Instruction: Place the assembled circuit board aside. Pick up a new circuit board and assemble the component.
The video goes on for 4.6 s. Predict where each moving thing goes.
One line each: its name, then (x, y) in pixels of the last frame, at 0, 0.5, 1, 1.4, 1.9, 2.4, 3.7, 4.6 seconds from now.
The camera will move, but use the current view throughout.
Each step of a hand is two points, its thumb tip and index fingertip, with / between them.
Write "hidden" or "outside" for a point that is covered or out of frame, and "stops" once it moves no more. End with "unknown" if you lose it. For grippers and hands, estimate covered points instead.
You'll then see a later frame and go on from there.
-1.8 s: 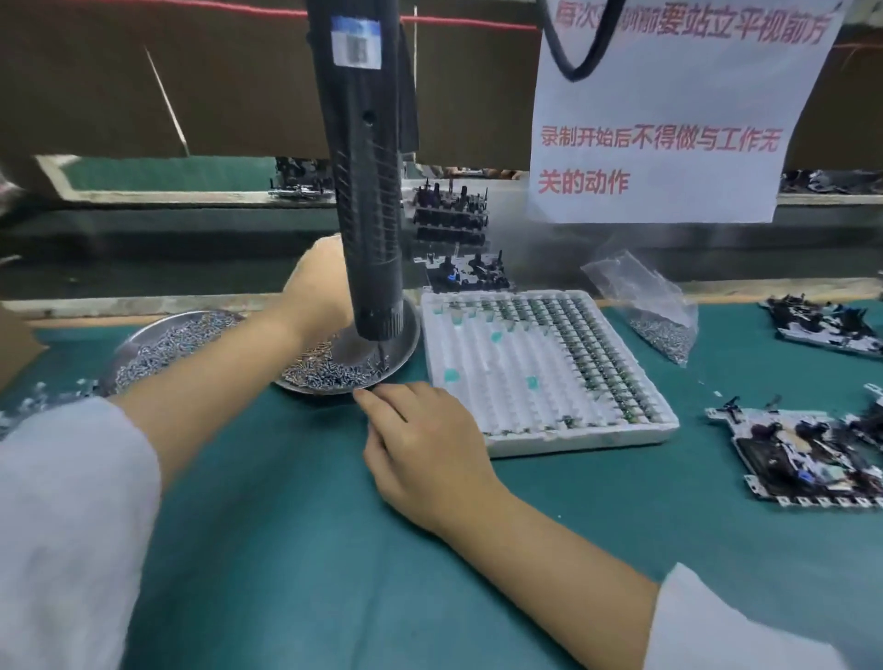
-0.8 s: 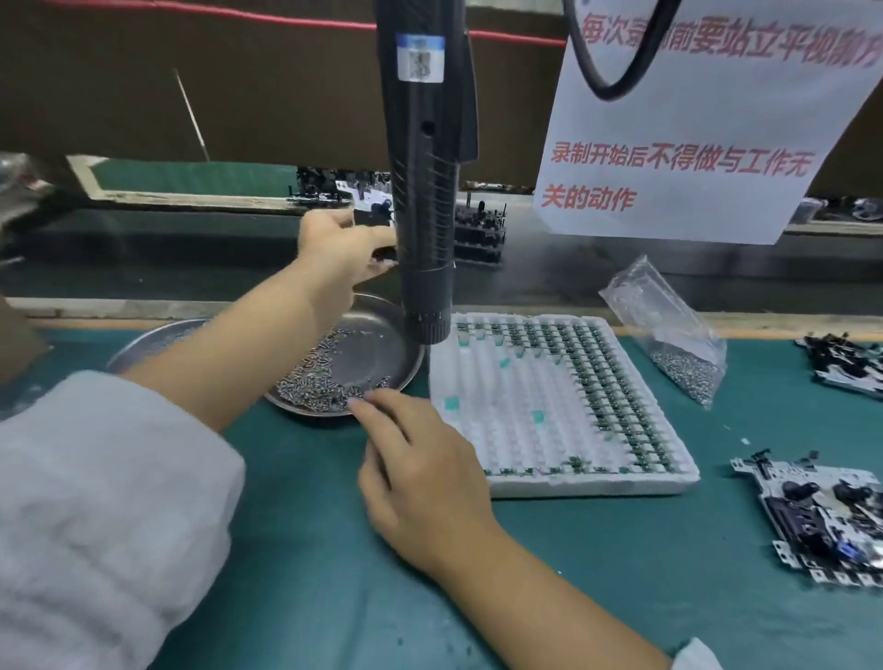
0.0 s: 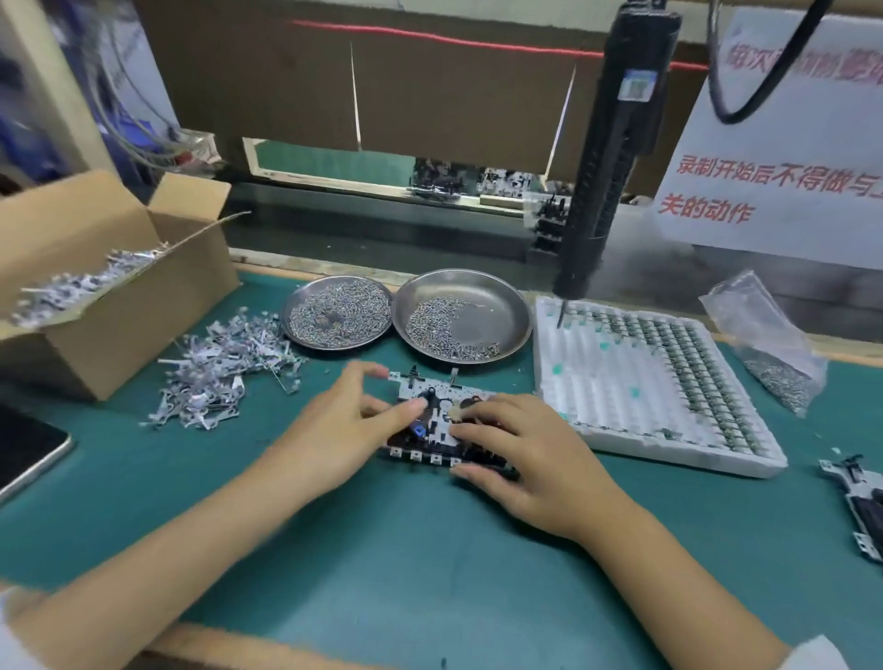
left hand: (416, 392)/(385, 372) (297, 383)/(299, 379) (453, 410)/(462, 411) (443, 413)/(452, 399) (445, 424)/(451, 403) (443, 423)/(452, 400) (452, 425)/(459, 385) (337, 365)/(335, 359)
right hand: (453, 462)/(456, 426) (461, 441)/(460, 405) (479, 413)/(464, 396) (471, 413)/(459, 395) (460, 435)/(452, 408) (486, 415)/(463, 397) (484, 400)/(476, 414) (482, 402)/(475, 415)

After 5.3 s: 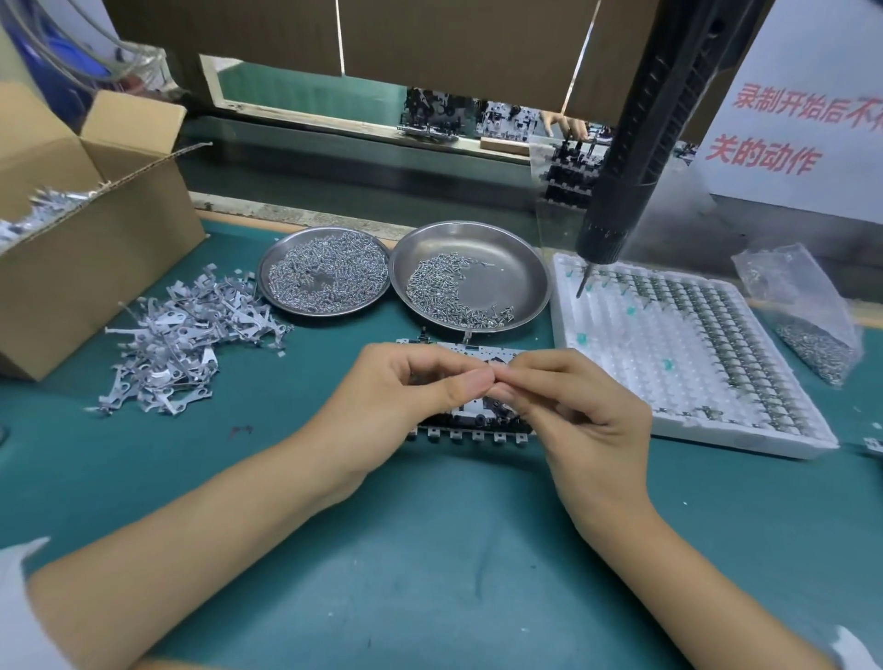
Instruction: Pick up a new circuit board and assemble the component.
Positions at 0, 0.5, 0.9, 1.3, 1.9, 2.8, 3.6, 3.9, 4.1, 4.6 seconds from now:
left hand: (491, 378)/(510, 378) (491, 365)/(502, 367) (493, 365)/(503, 371) (315, 271)/(314, 276) (485, 371)/(484, 354) (442, 335)/(447, 324) (473, 362)/(484, 332) (474, 365)/(480, 329) (482, 368)/(475, 328) (457, 352)/(462, 342)
right hand: (493, 391)/(496, 356) (496, 372)/(489, 345) (510, 360)/(497, 354) (515, 357)/(509, 361) (496, 368)/(477, 371) (479, 296)/(475, 299) (486, 354)/(467, 352) (487, 360)/(464, 357) (485, 362)/(467, 361) (706, 337)/(686, 327)

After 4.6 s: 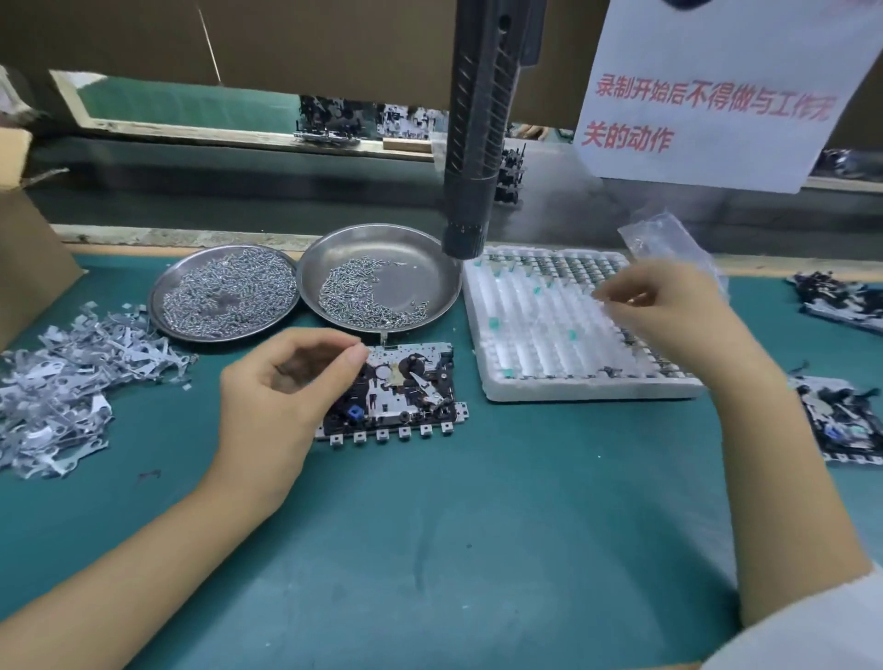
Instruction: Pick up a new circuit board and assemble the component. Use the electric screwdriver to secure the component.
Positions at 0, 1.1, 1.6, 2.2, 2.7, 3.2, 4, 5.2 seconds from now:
black electric screwdriver: (484, 86) (484, 86) (484, 86) (484, 86) (484, 86) (484, 86) (484, 86) (441, 71)
small green and silver component: hidden (430, 365) (408, 368) (406, 371) (401, 371) (393, 386) (381, 411) (391, 407)
left hand: (363, 354)/(367, 344) (389, 374)/(389, 352) (396, 381)/(401, 356) (397, 384)/(405, 358) (406, 383)/(405, 347) (394, 382)/(394, 340) (385, 417)/(393, 383) (404, 420)/(406, 391)
right hand: (597, 304)/(579, 298) (444, 373)/(433, 353) (418, 379)/(411, 354) (414, 381)/(405, 357) (410, 383)/(400, 357) (402, 395)/(392, 380) (397, 418)/(382, 405) (379, 157)/(461, 48)

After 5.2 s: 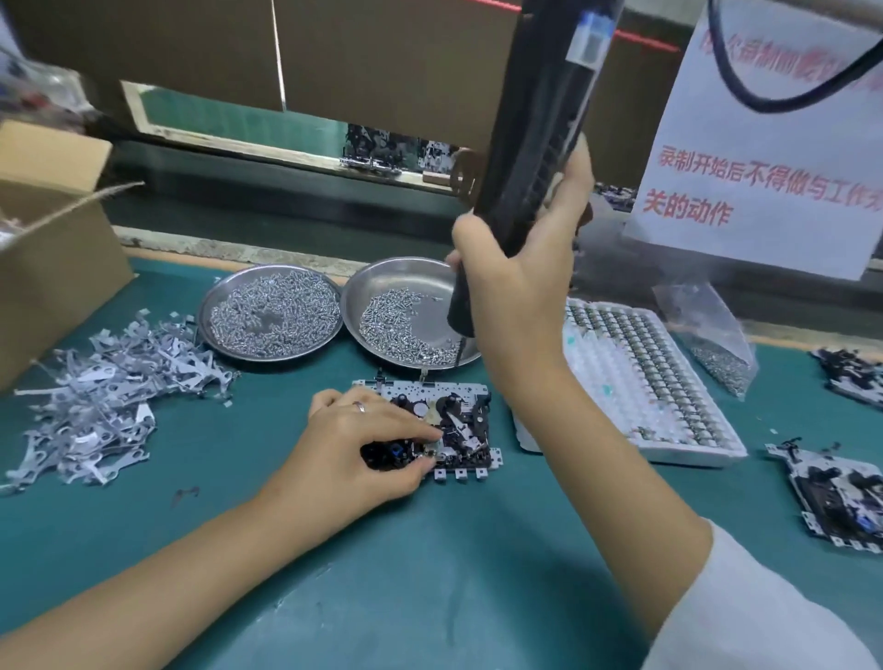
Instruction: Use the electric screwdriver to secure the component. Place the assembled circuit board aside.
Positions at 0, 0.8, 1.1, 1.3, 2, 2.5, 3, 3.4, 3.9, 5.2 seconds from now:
black and silver mechanism board: (430, 428) (417, 435) (416, 437) (416, 437) (414, 440) (421, 443) (425, 441) (431, 446) (547, 594) outside
black electric screwdriver: (535, 145) (527, 244) (528, 246) (529, 247) (526, 249) (538, 248) (540, 228) (591, 138) stops
left hand: (442, 463)/(449, 435) (435, 467)/(438, 440) (436, 465)/(435, 439) (435, 466)/(435, 438) (436, 467)/(435, 443) (430, 464)/(446, 433) (434, 463)/(443, 415) (351, 350)/(375, 336) (350, 353)/(379, 343) (408, 327)/(422, 309)
right hand: (461, 214)/(550, 124) (445, 289)/(489, 278) (445, 291)/(489, 284) (447, 291)/(491, 280) (442, 298)/(488, 278) (465, 291)/(508, 272) (501, 319)/(559, 270) (348, 475)/(366, 433) (452, 639)/(466, 614) (527, 444)/(518, 430)

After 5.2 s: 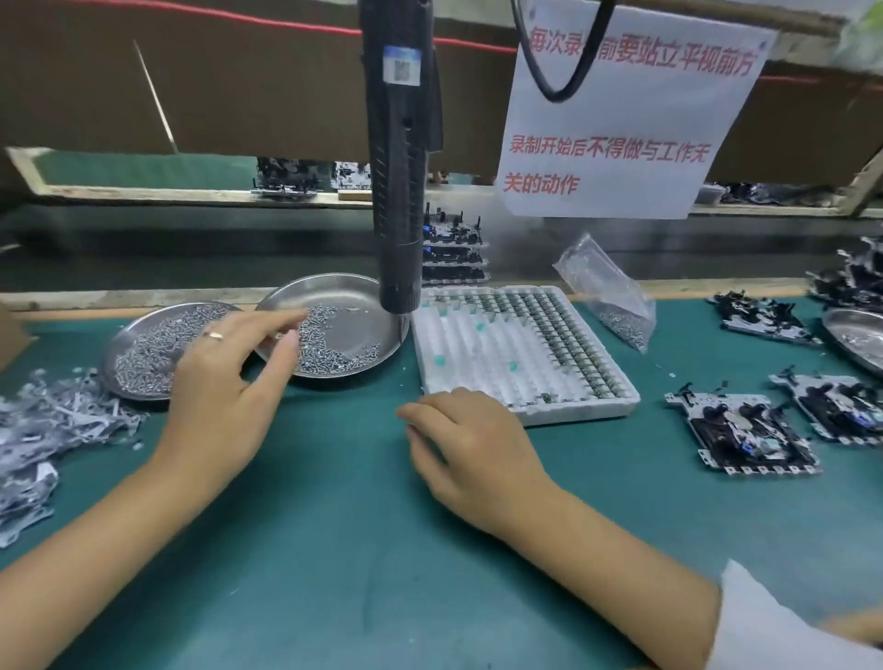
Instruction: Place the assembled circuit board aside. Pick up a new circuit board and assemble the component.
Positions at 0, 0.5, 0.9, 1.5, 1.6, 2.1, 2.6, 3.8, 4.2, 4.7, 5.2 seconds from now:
black and silver mechanism board: (448, 231) (417, 290) (385, 350) (320, 472) (319, 484) (331, 456) (322, 457) (337, 454) stops
right hand: (429, 427)/(421, 415) (394, 393)/(379, 382) (396, 385)/(384, 346) (359, 432)/(352, 395) (318, 512)/(313, 446) (327, 503)/(311, 441) (346, 439)/(323, 416) (351, 466)/(336, 453) (356, 471)/(335, 456) (359, 457)/(354, 457) (366, 419)/(358, 418)

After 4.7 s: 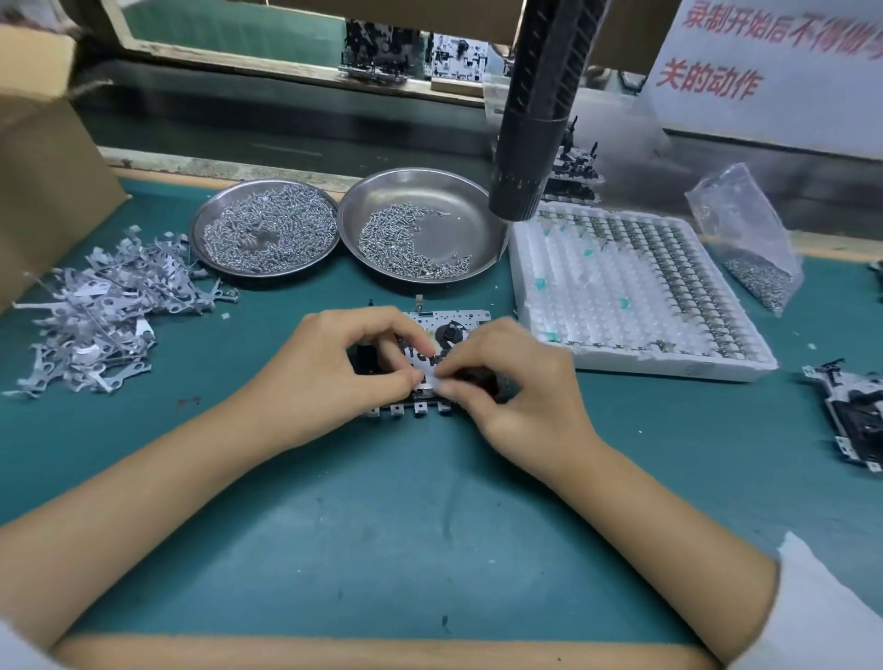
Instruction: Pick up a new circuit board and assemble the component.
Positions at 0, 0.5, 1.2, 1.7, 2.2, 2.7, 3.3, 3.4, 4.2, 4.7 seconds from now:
left hand: (417, 378)/(435, 356) (429, 378)/(433, 340) (280, 233)/(283, 239) (278, 214)/(289, 197) (316, 212)/(323, 189) (209, 180)/(213, 171) (233, 285)/(201, 285) (221, 290)/(196, 284) (230, 278)/(210, 282) (443, 293)/(434, 286)
right hand: (448, 372)/(444, 371) (462, 332)/(459, 330) (459, 337)/(451, 339) (445, 329)/(434, 325) (461, 259)/(446, 258) (457, 239)/(438, 227) (472, 299)/(461, 281) (473, 296)/(461, 280) (486, 288)/(471, 268) (474, 264)/(470, 240)

